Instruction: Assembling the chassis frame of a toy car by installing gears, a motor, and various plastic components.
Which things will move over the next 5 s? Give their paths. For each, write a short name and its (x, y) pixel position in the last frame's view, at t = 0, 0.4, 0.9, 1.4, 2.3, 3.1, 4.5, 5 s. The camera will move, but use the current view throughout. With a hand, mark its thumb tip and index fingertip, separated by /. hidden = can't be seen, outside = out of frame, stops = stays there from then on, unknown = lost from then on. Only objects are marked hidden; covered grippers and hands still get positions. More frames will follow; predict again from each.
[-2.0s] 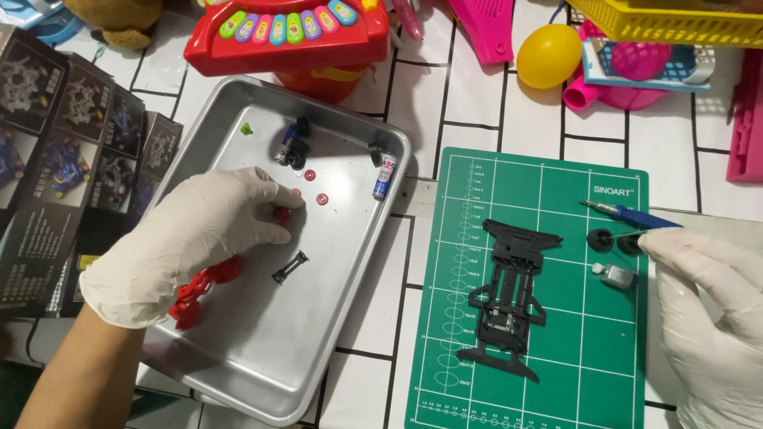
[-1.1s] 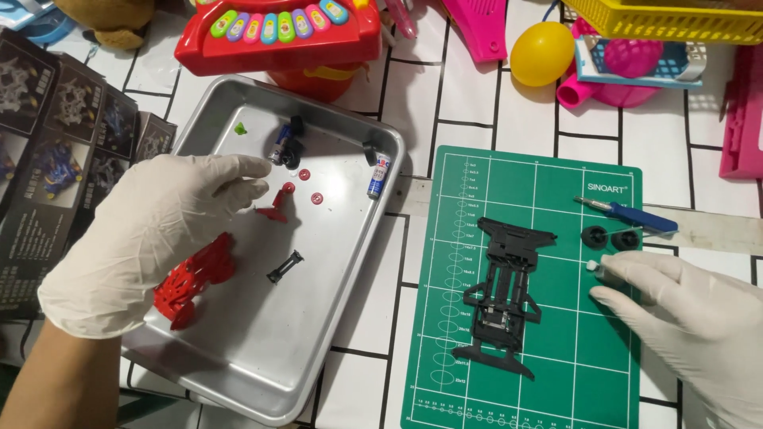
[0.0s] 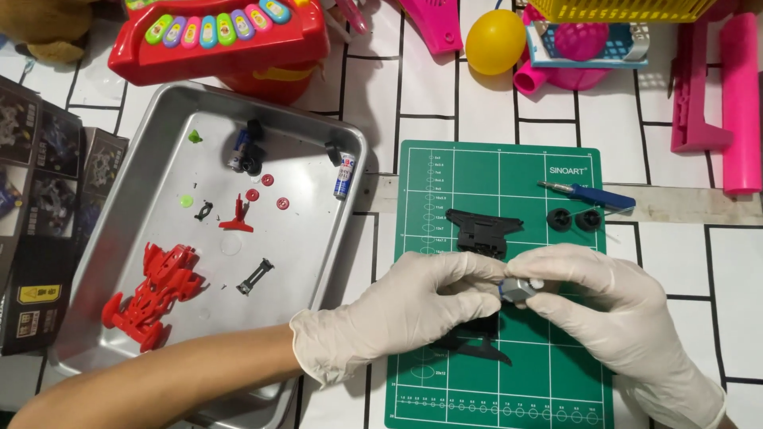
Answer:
black toy car chassis: (480, 256) (480, 256) (480, 256) (480, 256) (480, 256) (480, 278) (480, 279) (474, 248)
small silver and blue motor: (517, 290) (499, 293) (477, 318) (475, 322) (474, 318) (479, 311) (475, 308) (461, 283)
left hand: (496, 305)/(512, 276) (498, 303)/(499, 276) (468, 327)/(477, 305) (458, 326)/(480, 312) (450, 308)/(468, 314) (476, 322)/(461, 289) (478, 320)/(463, 294) (474, 287)/(463, 224)
right hand: (525, 301)/(521, 273) (514, 326)/(513, 297) (480, 328)/(481, 311) (484, 314)/(479, 314) (481, 315)/(476, 312) (484, 320)/(490, 304) (479, 318)/(479, 305) (469, 284)/(483, 256)

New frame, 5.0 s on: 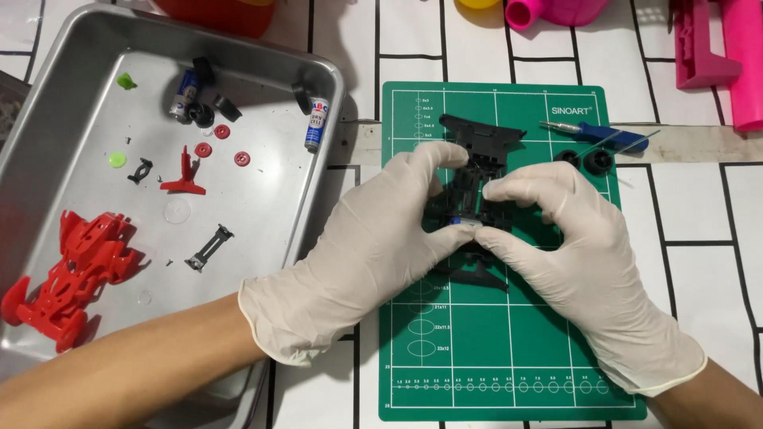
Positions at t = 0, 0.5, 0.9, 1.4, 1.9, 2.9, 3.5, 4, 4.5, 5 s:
black toy car chassis: (473, 197) (482, 140) (474, 99) (466, 114) (477, 104) (472, 120) (471, 126) (473, 129) (476, 193) (479, 215)
small silver and blue motor: (466, 223) (470, 192) (454, 151) (454, 160) (464, 155) (455, 165) (459, 170) (462, 178) (470, 221) (475, 239)
left hand: (480, 234)/(461, 162) (465, 196)/(430, 118) (452, 164)/(448, 123) (451, 170)/(436, 143) (465, 173)/(457, 132) (472, 174)/(447, 149) (468, 181)/(444, 158) (472, 183)/(443, 154) (467, 193)/(450, 183) (464, 207)/(451, 208)
right hand: (473, 231)/(489, 194) (473, 211)/(505, 110) (457, 163)/(460, 129) (453, 174)/(457, 138) (468, 169)/(470, 126) (443, 169)/(453, 141) (439, 177)/(451, 146) (463, 165)/(466, 139) (507, 168)/(507, 179) (513, 200)/(476, 166)

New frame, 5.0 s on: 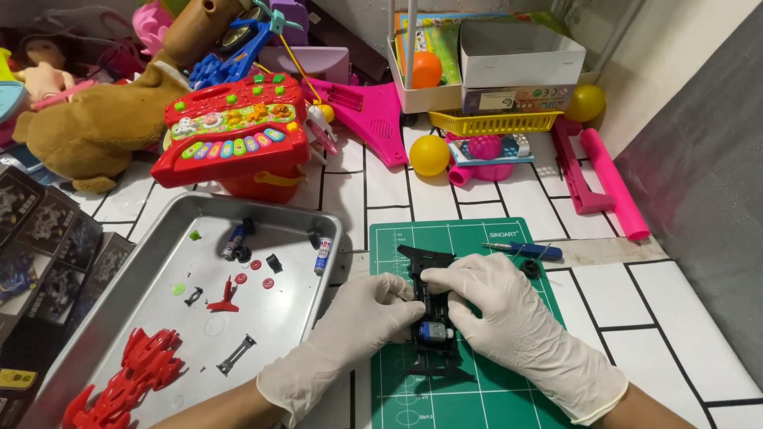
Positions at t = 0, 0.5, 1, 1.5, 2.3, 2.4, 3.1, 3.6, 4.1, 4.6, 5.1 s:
small silver and blue motor: (434, 330) (435, 342) (434, 340) (433, 340) (437, 342) (438, 345) (441, 344) (441, 344) (441, 344) (441, 344) hidden
flat lime green gear: (179, 288) (179, 288) (179, 288) (179, 288) (179, 288) (179, 288) (179, 288) (167, 282) (154, 275) hidden hidden
black wheel with metal axle: hidden hidden hidden hidden (507, 271) (507, 271) (507, 271) (507, 271) (507, 271) (507, 271) (496, 341)
left hand: (424, 306)/(416, 309) (428, 324)/(412, 312) (424, 324)/(408, 312) (422, 320)/(408, 309) (415, 318)/(406, 311) (416, 319)/(408, 310) (347, 247)/(336, 261) (167, 300)/(183, 299) (135, 273)/(154, 274) (369, 309)/(351, 332) (449, 345)/(466, 349)
right hand: (458, 298)/(425, 275) (473, 289)/(442, 271) (463, 308)/(427, 286) (462, 307)/(429, 305) (435, 361)/(429, 325) (433, 352)/(431, 324) (506, 247)/(505, 218) (524, 242)/(523, 220) (522, 255)/(520, 234) (522, 261)/(510, 247) (503, 340)/(493, 331)

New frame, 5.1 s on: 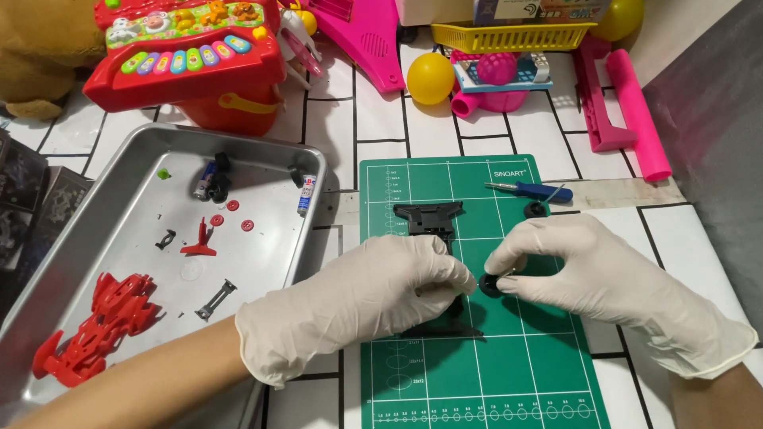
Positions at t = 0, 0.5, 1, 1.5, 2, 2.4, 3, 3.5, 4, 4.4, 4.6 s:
black toy car chassis: (432, 238) (432, 238) (432, 238) (432, 238) (432, 238) (435, 262) (435, 234) (435, 226) (428, 221) (434, 226) (434, 227)
small silver and blue motor: hidden hidden hidden hidden hidden (432, 284) (429, 265) (429, 258) (427, 256) (429, 261) (429, 263)
flat lime green gear: hidden hidden hidden hidden hidden (450, 296) (448, 274) (450, 268) (447, 264) (447, 272) (447, 274)
black wheel with metal axle: (491, 285) (495, 294) (496, 300) (494, 300) (490, 299) (482, 299) (476, 284) (479, 276) (473, 272) (472, 278) (471, 281)
left hand: (444, 293)/(463, 297) (446, 302)/(445, 301) (449, 286)/(448, 300) (457, 291)/(446, 298) (451, 289)/(446, 294) (451, 300)/(422, 226) (452, 286)/(449, 234) (456, 272)/(453, 221) (452, 269)/(442, 220) (452, 283)/(443, 233) (452, 284)/(446, 239)
right hand: (501, 287)/(492, 278) (506, 297)/(480, 293) (506, 296)/(499, 294) (503, 297)/(496, 292) (499, 296)/(490, 292) (494, 292)/(480, 291) (490, 276)/(476, 273) (498, 272)/(478, 267) (480, 269)/(467, 262) (472, 280)/(467, 274) (468, 283)/(465, 278)

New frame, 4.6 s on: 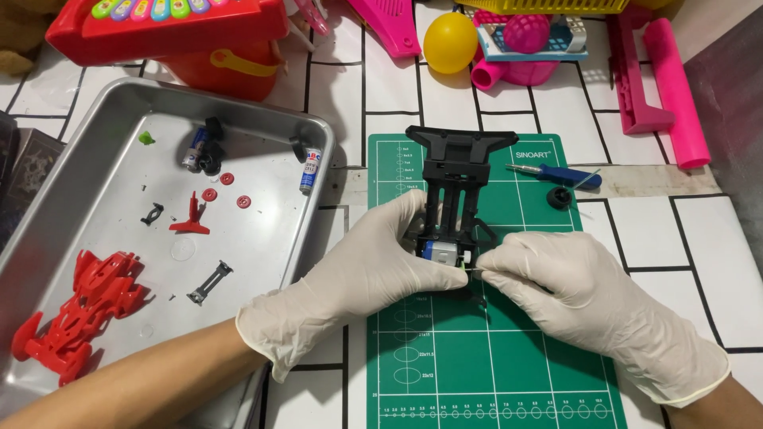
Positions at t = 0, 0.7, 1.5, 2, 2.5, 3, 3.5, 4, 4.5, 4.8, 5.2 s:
black toy car chassis: (452, 214) (451, 207) (445, 203) (432, 192) (431, 191) (432, 191) (433, 193) (434, 192) (438, 194) stops
small silver and blue motor: (442, 253) (443, 247) (440, 243) (432, 231) (431, 230) (431, 230) (432, 232) stops
flat lime green gear: (464, 267) (467, 259) (465, 256) (457, 242) (456, 240) (455, 240) (456, 243) stops
black wheel with metal axle: (482, 271) (485, 266) (526, 261) (523, 236) (521, 240) (519, 244) (518, 246) (515, 246) (508, 249) (509, 241) (498, 250)
left hand: (470, 280)/(464, 228) (471, 272)/(465, 223) (468, 267)/(463, 215) (464, 253)/(447, 193) (463, 251)/(444, 186) (462, 251)/(453, 196) (463, 253)/(452, 201) (465, 253)/(455, 202) (465, 255)/(454, 205) stops
right hand: (485, 277)/(482, 271) (485, 272)/(483, 261) (490, 272)/(488, 247) (517, 251)/(502, 223) (516, 255)/(503, 226) (514, 262)/(503, 229) (512, 261)/(499, 232) (510, 264)/(498, 230) (506, 264)/(493, 234) (507, 260)/(498, 220) (500, 265)/(491, 228)

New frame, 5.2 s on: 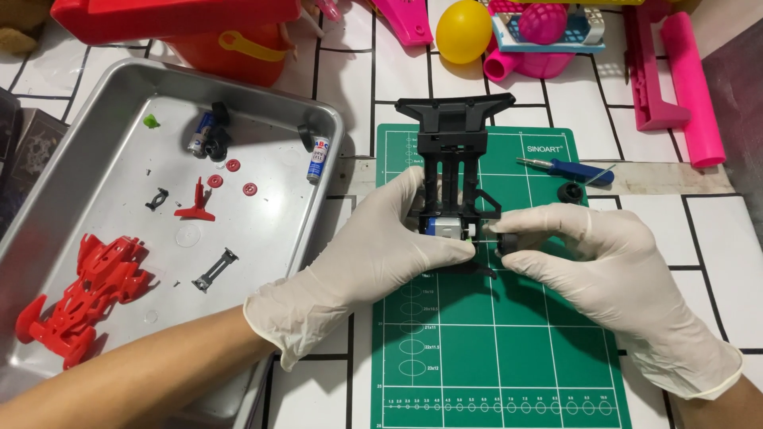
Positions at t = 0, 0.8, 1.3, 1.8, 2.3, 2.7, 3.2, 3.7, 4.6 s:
small silver and blue motor: (446, 228) (446, 228) (444, 225) (444, 226) (444, 226) (444, 226) (443, 229) (445, 234) (461, 233)
black wheel with metal axle: (508, 243) (502, 245) (499, 241) (504, 234) (502, 235) (499, 241) (493, 246) (489, 248) (501, 243)
left hand: (475, 248)/(463, 201) (475, 252)/(465, 203) (471, 247)/(465, 199) (462, 207)/(430, 169) (465, 219)/(451, 187) (470, 249)/(465, 205) (468, 251)/(466, 204) (469, 254)/(462, 211) (458, 246)/(467, 218)
right hand: (510, 259)/(501, 221) (500, 262)/(496, 224) (497, 260)/(498, 220) (503, 252)/(504, 213) (502, 252)/(502, 216) (499, 259)/(498, 220) (491, 265)/(493, 226) (487, 267)/(492, 233) (527, 222)/(486, 168)

